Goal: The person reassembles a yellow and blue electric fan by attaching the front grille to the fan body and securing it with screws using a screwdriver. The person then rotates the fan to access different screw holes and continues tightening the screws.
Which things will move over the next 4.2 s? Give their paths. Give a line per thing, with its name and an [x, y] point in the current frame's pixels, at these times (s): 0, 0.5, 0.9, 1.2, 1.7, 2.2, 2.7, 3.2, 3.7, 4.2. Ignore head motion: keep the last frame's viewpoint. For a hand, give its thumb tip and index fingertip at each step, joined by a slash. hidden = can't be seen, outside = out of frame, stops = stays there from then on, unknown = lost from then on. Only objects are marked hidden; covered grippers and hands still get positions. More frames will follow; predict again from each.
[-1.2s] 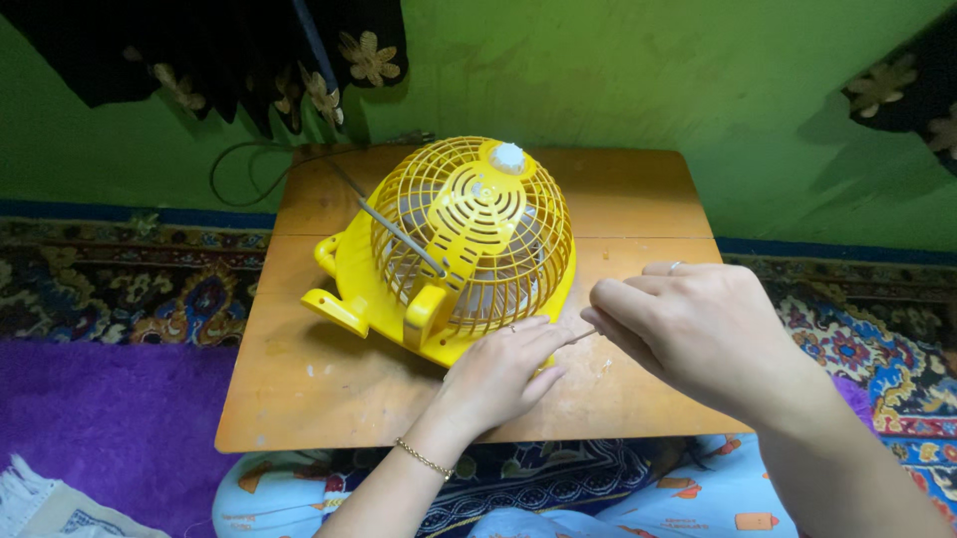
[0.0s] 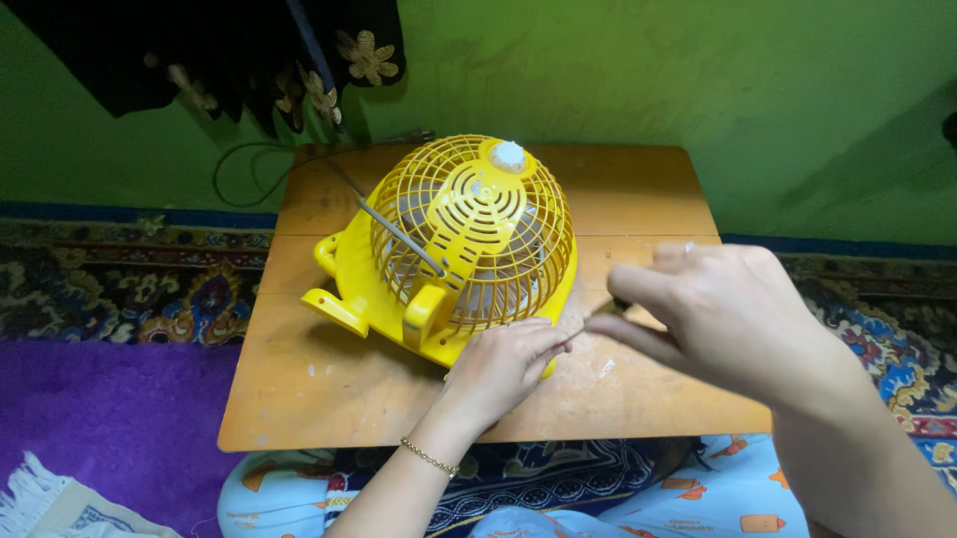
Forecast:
screwdriver with dark handle: [601, 314] [580, 304] [586, 306] [595, 324] [602, 319] [612, 321] [588, 330] [602, 327] [612, 327] [609, 307]
left hand: [561, 350]/[564, 346] [556, 348]/[560, 346] [557, 349]/[561, 345] [563, 352]/[564, 345] [538, 357]/[559, 334] [563, 355]/[560, 345] [565, 352]/[564, 345] [548, 346]/[560, 340] stops
right hand: [600, 324]/[632, 302] [600, 298]/[577, 288] [592, 287]/[590, 268] [586, 308]/[593, 292] [675, 245]/[654, 268] [701, 262]/[676, 268] [655, 302]/[643, 325] [687, 276]/[672, 288] [709, 277]/[693, 286] [686, 231]/[669, 242]

